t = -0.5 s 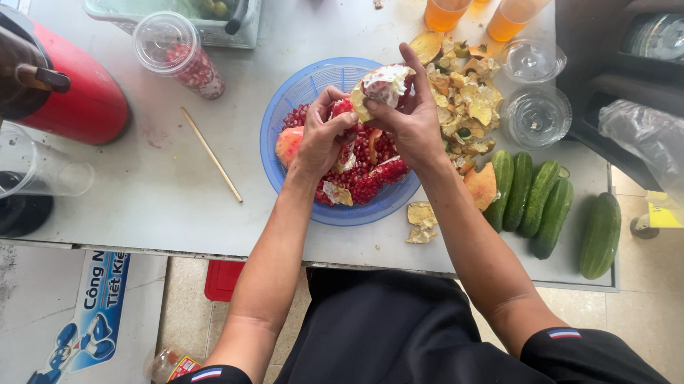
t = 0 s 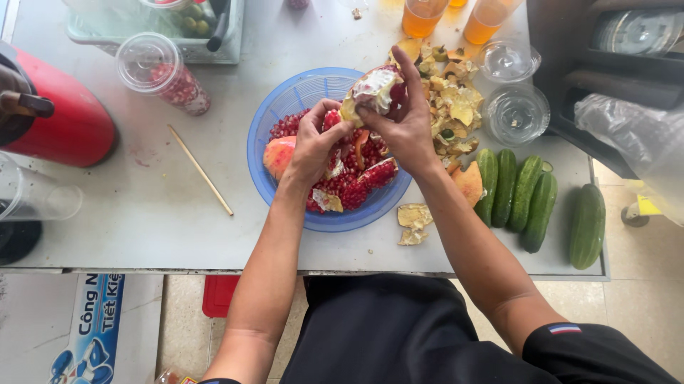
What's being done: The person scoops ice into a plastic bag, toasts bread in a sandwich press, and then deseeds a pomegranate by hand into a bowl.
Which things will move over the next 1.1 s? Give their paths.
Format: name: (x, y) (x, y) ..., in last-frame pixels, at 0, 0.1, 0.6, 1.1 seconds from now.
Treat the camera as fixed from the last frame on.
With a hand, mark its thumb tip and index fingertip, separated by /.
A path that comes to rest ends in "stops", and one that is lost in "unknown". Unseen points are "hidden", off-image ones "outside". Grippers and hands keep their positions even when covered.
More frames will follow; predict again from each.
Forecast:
large pomegranate chunk with white pith and yellow rind: (376, 92) (377, 88) (362, 153) (359, 156)
left hand: (356, 117)/(351, 106) (350, 122)/(347, 102) (326, 113)/(324, 85) (345, 124)/(340, 99)
right hand: (363, 111)/(401, 46) (363, 107)/(400, 45) (360, 166)/(356, 122) (347, 99)/(346, 98)

